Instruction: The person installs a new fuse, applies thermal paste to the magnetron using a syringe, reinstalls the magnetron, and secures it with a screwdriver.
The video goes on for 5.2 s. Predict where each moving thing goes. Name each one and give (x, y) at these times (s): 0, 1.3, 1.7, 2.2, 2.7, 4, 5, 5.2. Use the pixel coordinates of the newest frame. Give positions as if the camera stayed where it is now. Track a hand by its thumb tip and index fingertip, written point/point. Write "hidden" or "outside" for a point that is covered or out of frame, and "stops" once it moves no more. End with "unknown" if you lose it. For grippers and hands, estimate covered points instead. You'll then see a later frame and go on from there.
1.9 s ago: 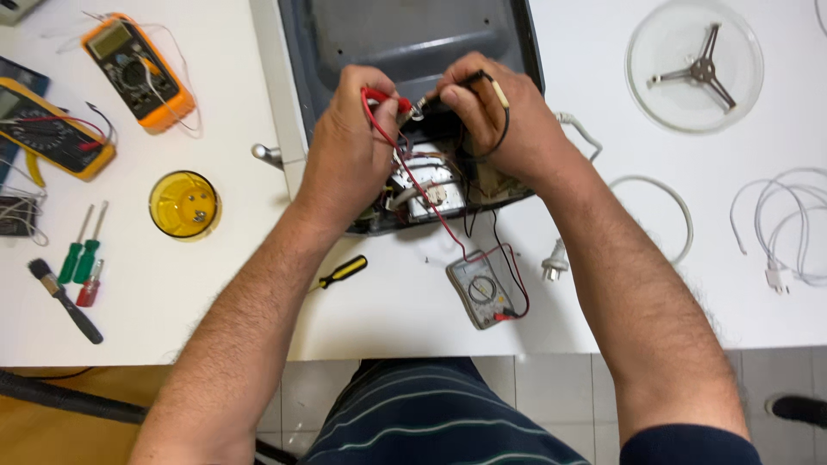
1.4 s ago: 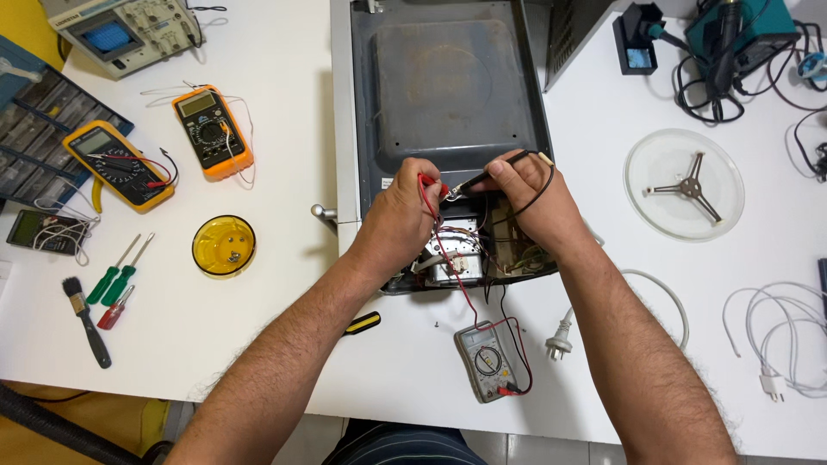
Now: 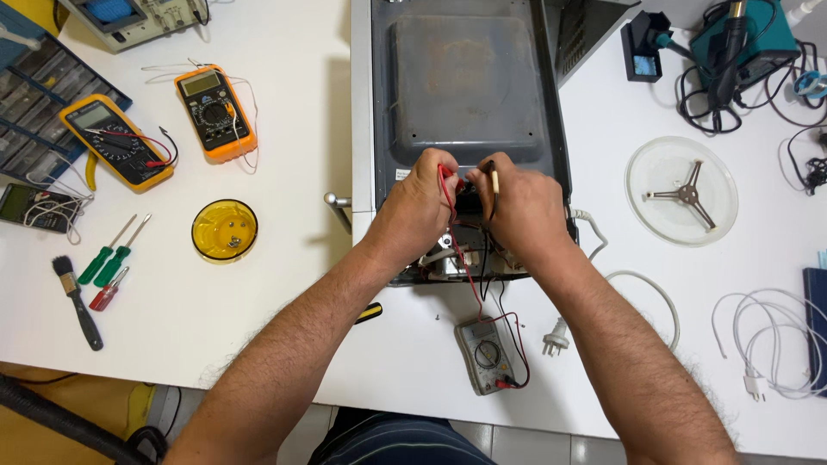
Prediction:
red multimeter probe: (448, 173) (463, 182) (487, 242) (390, 368) (373, 348) (360, 355) stops
black multimeter probe: (485, 169) (508, 188) (518, 235) (406, 367) (386, 348) (376, 347) stops
small round metal thermal fuse: (469, 189) (469, 189) (469, 189) (469, 189) (469, 189) (464, 224) (465, 254) (467, 257)
left hand: (453, 178)/(452, 170) (470, 185)/(463, 179) (481, 244)/(499, 218) (389, 371)/(400, 366) (368, 347)/(378, 333) (455, 235)/(455, 210) (458, 258)/(461, 246) (458, 261)/(461, 251)
right hand: (478, 168)/(486, 173) (501, 196)/(503, 184) (497, 249)/(505, 229) (540, 216)/(543, 214) (517, 201)/(512, 185) (487, 227)/(488, 231) (473, 258)/(474, 247) (474, 261)/(473, 248)

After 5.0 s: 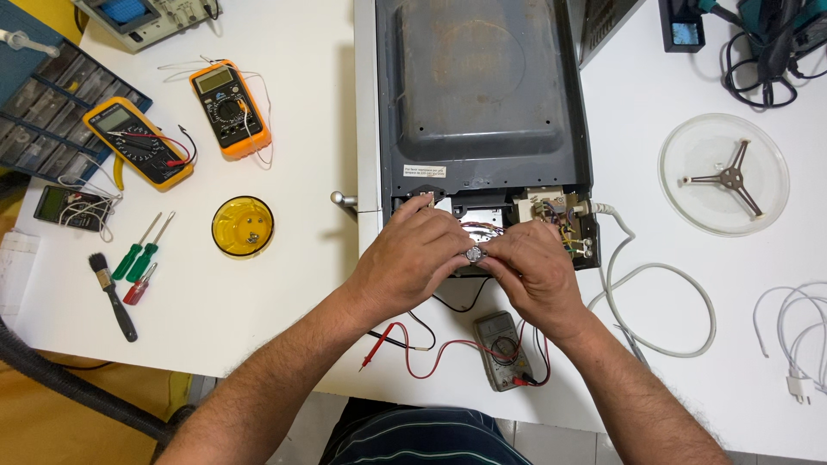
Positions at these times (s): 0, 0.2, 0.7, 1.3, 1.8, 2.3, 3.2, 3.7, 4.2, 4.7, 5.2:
small round metal thermal fuse: (474, 254) (475, 257) (475, 251) (482, 248) (474, 254) (472, 271) (486, 256) (479, 250) stops
left hand: (466, 259)/(468, 246) (465, 262)/(469, 252) (469, 260)/(471, 242) (460, 256)/(463, 198) (451, 258)/(456, 200) (449, 261)/(479, 228) (434, 265)/(451, 240) (327, 325)/(319, 298) (212, 278)/(206, 259) (183, 278)/(183, 262) (155, 257)/(161, 246)
right hand: (481, 258)/(482, 247) (482, 262)/(481, 249) (479, 261)/(480, 242) (484, 256)/(502, 169) (480, 255)/(477, 181) (472, 275)/(471, 256) (496, 269)/(515, 224) unknown

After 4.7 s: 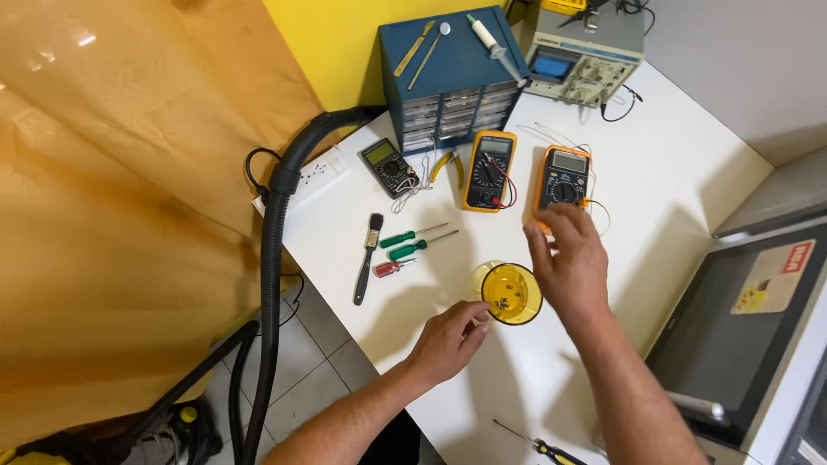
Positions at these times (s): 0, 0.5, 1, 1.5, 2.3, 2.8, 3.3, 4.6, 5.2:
syringe of white thermal paste: (495, 49) (495, 49) (502, 49) (505, 59) (564, 375) outside outside outside outside
green syringe cap: (472, 19) (474, 20) (476, 21) (479, 22) (534, 312) outside outside outside outside
left hand: (484, 325)/(487, 308) (445, 270)/(445, 258) (451, 270)/(451, 262) (451, 275)/(450, 264) (554, 363)/(564, 354) outside outside outside outside
right hand: (529, 225)/(537, 214) (497, 106)/(510, 98) (513, 80)/(532, 66) (532, 91)/(526, 99) (578, 443)/(589, 420) outside outside outside outside

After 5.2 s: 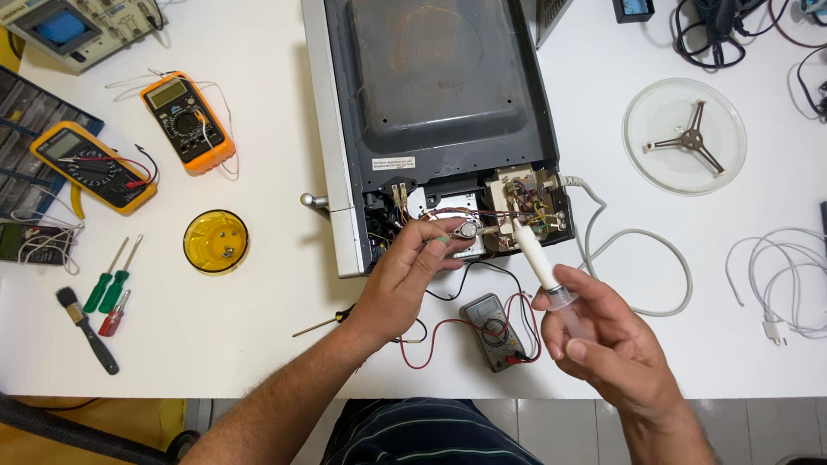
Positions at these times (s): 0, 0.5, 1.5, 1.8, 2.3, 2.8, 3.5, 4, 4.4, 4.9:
small round metal thermal fuse: (468, 230) (472, 248) (474, 261) stops
syringe of white thermal paste: (552, 287) (544, 303) (531, 289) (531, 289) (530, 290) (530, 290) (536, 293) (535, 291) (535, 292) (532, 297)
green syringe cap: (443, 239) (450, 258) hidden hidden hidden hidden hidden hidden hidden hidden
left hand: (439, 244)/(453, 244) (448, 265)/(455, 259) (452, 286)/(448, 283) stops
right hand: (574, 347)/(561, 271) (570, 333)/(560, 298) (547, 312)/(546, 296) (547, 310)/(546, 294) (547, 311)/(547, 296) (546, 309)/(549, 296) (552, 313)/(551, 297) (551, 310)/(548, 295) (552, 312)/(550, 298) (547, 316)/(546, 297)

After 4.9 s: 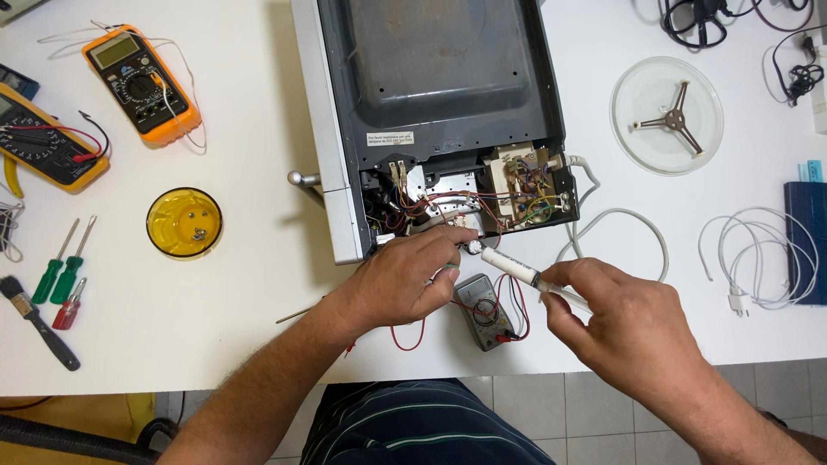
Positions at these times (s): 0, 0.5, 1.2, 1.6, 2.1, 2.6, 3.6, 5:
small round metal thermal fuse: (474, 247) (476, 245) (476, 242) (476, 233) (473, 222) stops
syringe of white thermal paste: (536, 280) (537, 280) (538, 278) (552, 285) (540, 285) (524, 302) (449, 321) (63, 249)
green syringe cap: hidden hidden (450, 263) (446, 253) (434, 241) (433, 278) (381, 307) outside
left hand: (450, 273)/(451, 268) (450, 273)/(450, 269) (451, 269)/(452, 266) (455, 260)/(457, 255) (434, 249)/(444, 237) (429, 287)/(441, 273) (372, 319)/(373, 307) outside/(21, 234)
right hand: (552, 299)/(550, 280) (553, 298)/(551, 283) (556, 296)/(551, 280) (573, 309)/(568, 292) (556, 305)/(555, 284) (542, 323)/(539, 302) (474, 340)/(463, 319) (37, 280)/(54, 261)

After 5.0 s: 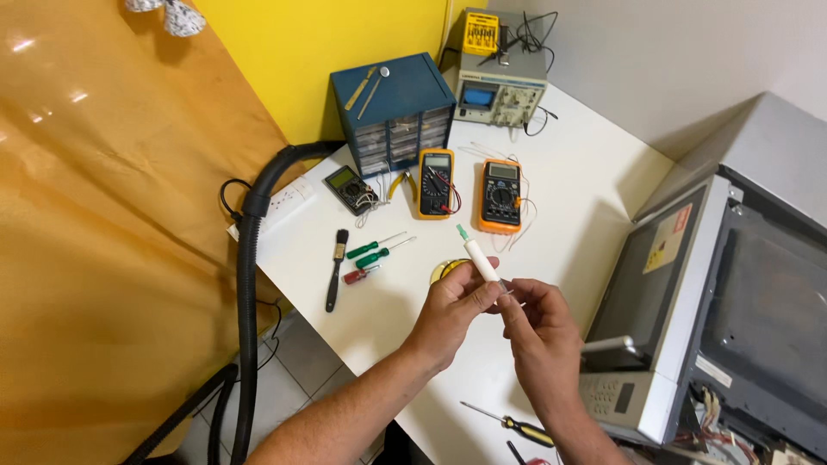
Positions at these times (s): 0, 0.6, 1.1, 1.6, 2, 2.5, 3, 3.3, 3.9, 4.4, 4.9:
syringe of white thermal paste: (496, 280) (422, 148) (427, 106) (421, 89) (416, 88) (416, 88) (416, 88) (416, 88) hidden hidden hidden
green syringe cap: (463, 232) (409, 112) (419, 74) (412, 64) (407, 62) (407, 62) (407, 62) (407, 62) hidden hidden hidden
left hand: (496, 285)/(499, 263) (417, 138)/(417, 135) (408, 135)/(414, 128) (417, 240)/(427, 235) (424, 250)/(435, 246) (432, 268)/(442, 272) (555, 386)/(560, 389) (608, 429)/(613, 431) outside outside (776, 463)/(772, 454)
right hand: (503, 296)/(507, 290) (429, 181)/(431, 190) (428, 127)/(428, 137) (422, 106)/(422, 117) (419, 140)/(415, 147) (446, 257)/(441, 266) (566, 396)/(556, 395) (621, 436)/(608, 429) outside outside outside

